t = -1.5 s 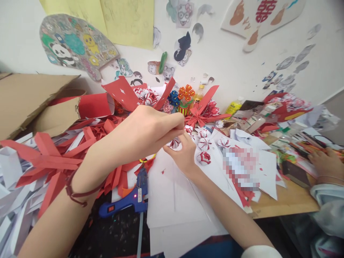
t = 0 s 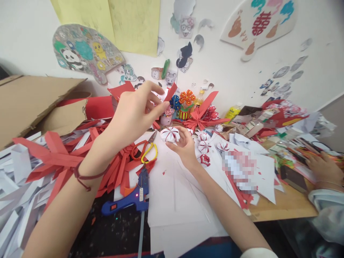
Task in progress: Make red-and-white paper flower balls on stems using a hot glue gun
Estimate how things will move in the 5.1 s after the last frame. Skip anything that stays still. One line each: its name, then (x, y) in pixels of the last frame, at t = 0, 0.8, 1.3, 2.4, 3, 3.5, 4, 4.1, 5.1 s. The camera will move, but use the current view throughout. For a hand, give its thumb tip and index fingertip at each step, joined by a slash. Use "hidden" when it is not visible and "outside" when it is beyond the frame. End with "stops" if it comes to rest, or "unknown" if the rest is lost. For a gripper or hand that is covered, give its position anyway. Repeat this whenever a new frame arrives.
red-and-white paper flower ball on a thin stem: (170, 135) (178, 97) (162, 69) (165, 76) (170, 78) (168, 80) (167, 80) (168, 80) (157, 74)
left hand: (168, 105)/(166, 95) (158, 107)/(160, 111) (169, 108)/(167, 111) (170, 111)/(172, 116) (170, 112)/(170, 115) (169, 112)/(171, 116) (170, 112)/(172, 117) (169, 112)/(171, 117) (159, 105)/(161, 111)
right hand: (166, 143)/(175, 129) (194, 126)/(176, 125) (175, 133)/(168, 132) (169, 137)/(165, 135) (171, 137)/(168, 135) (172, 136)/(170, 134) (178, 107)/(183, 97) (172, 105)/(179, 92) (257, 63)/(236, 70)

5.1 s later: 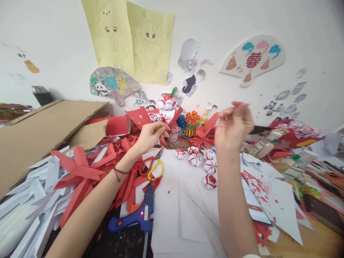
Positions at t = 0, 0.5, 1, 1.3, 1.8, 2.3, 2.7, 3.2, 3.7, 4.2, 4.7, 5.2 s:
red-and-white paper flower ball on a thin stem: (167, 103) (158, 101) (166, 101) (170, 101) (171, 101) (169, 100) (144, 111) (157, 110) (165, 112) (165, 114) (177, 113) (174, 107)
left hand: (168, 127)/(169, 131) (162, 125)/(164, 128) (167, 126)/(169, 130) (169, 127)/(171, 131) (170, 128)/(172, 131) (175, 129)/(173, 133) (170, 125)/(166, 131) (166, 132)/(163, 138) (166, 133)/(163, 139) (170, 135)/(166, 141) (175, 131)/(175, 140) (178, 130)/(177, 139)

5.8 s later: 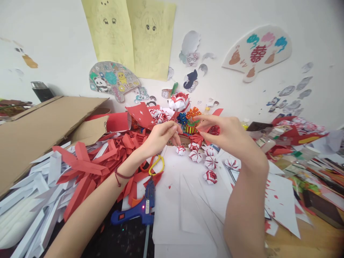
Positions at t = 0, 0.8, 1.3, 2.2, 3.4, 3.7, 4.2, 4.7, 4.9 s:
red-and-white paper flower ball on a thin stem: (179, 102) (185, 104) (180, 102) (186, 99) (181, 99) (188, 98) (188, 98) (187, 100) (185, 100)
left hand: (180, 126)/(182, 134) (183, 127)/(184, 132) (183, 125)/(181, 133) (183, 130)/(183, 132) (181, 131)/(171, 134) (182, 131)/(176, 131) (181, 129)/(179, 133) (180, 130)/(181, 137) (182, 131)/(183, 136)
right hand: (203, 132)/(193, 120) (199, 126)/(201, 133) (179, 123)/(177, 122) (179, 116)/(179, 117) (171, 121)/(172, 123) (175, 118)/(176, 121) (174, 119)/(179, 123) (174, 119)/(183, 126) (174, 118)/(183, 125)

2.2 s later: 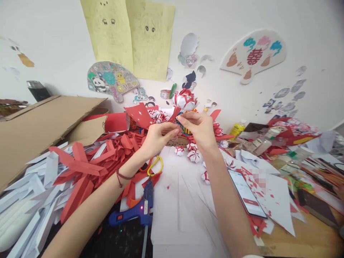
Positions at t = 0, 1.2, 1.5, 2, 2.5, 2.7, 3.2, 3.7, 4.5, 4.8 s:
red-and-white paper flower ball on a thin stem: (185, 100) (180, 100) (186, 99) (186, 99) (185, 101) (184, 101) (184, 101) (180, 100) (178, 101) (174, 101)
left hand: (181, 130)/(181, 132) (179, 132)/(170, 134) (180, 132)/(174, 132) (179, 130)/(177, 133) (178, 131)/(180, 137) (180, 131)/(182, 136) (182, 133)/(181, 134) (179, 131)/(173, 134) stops
right hand: (177, 117)/(178, 118) (170, 122)/(171, 124) (173, 119)/(174, 121) (173, 119)/(177, 124) (173, 120)/(182, 126) (173, 119)/(181, 125) (174, 119)/(178, 123) (173, 121)/(173, 122) stops

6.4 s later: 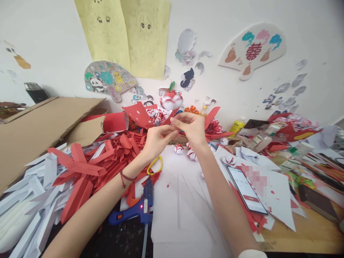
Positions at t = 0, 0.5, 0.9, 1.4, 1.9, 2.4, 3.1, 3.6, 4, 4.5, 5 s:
red-and-white paper flower ball on a thin stem: (171, 100) (174, 99) (177, 99) (177, 100) (180, 99) (183, 99) (180, 102) (178, 99) (175, 97) (179, 94) (184, 97)
left hand: (179, 132)/(180, 133) (178, 132)/(170, 137) (178, 131)/(170, 136) (178, 130)/(173, 134) (177, 128)/(176, 132) (179, 128)/(178, 133) (178, 131)/(181, 133) (177, 131)/(178, 133) (177, 131)/(168, 135) (179, 131)/(180, 131) (179, 130)/(171, 135)
right hand: (170, 118)/(174, 120) (171, 116)/(170, 117) (172, 116)/(170, 118) (173, 116)/(172, 117) (173, 116)/(177, 116) (174, 115)/(179, 115) (173, 115)/(178, 117) (172, 116)/(176, 116) (169, 120)/(172, 118) (177, 111)/(171, 114) (177, 111)/(167, 117)

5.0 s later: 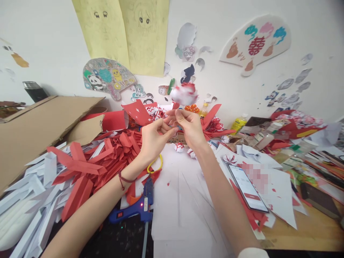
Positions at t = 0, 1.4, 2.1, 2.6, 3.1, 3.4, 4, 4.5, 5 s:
red-and-white paper flower ball on a thin stem: (184, 94) (184, 93) (184, 94) (185, 95) (187, 96) (187, 96) (185, 99) stops
left hand: (179, 128)/(171, 134) (177, 126)/(171, 129) (177, 127)/(170, 133) (174, 126)/(171, 131) (175, 121)/(176, 130) (177, 124)/(178, 130) (179, 126)/(180, 132) (179, 127)/(181, 134) (181, 130)/(185, 135)
right hand: (177, 108)/(166, 114) (178, 109)/(170, 113) (178, 109)/(170, 112) (175, 111)/(171, 114) (175, 113)/(170, 118) (176, 112)/(171, 116) (174, 113)/(172, 117) (173, 113)/(171, 118) (175, 110)/(174, 114)

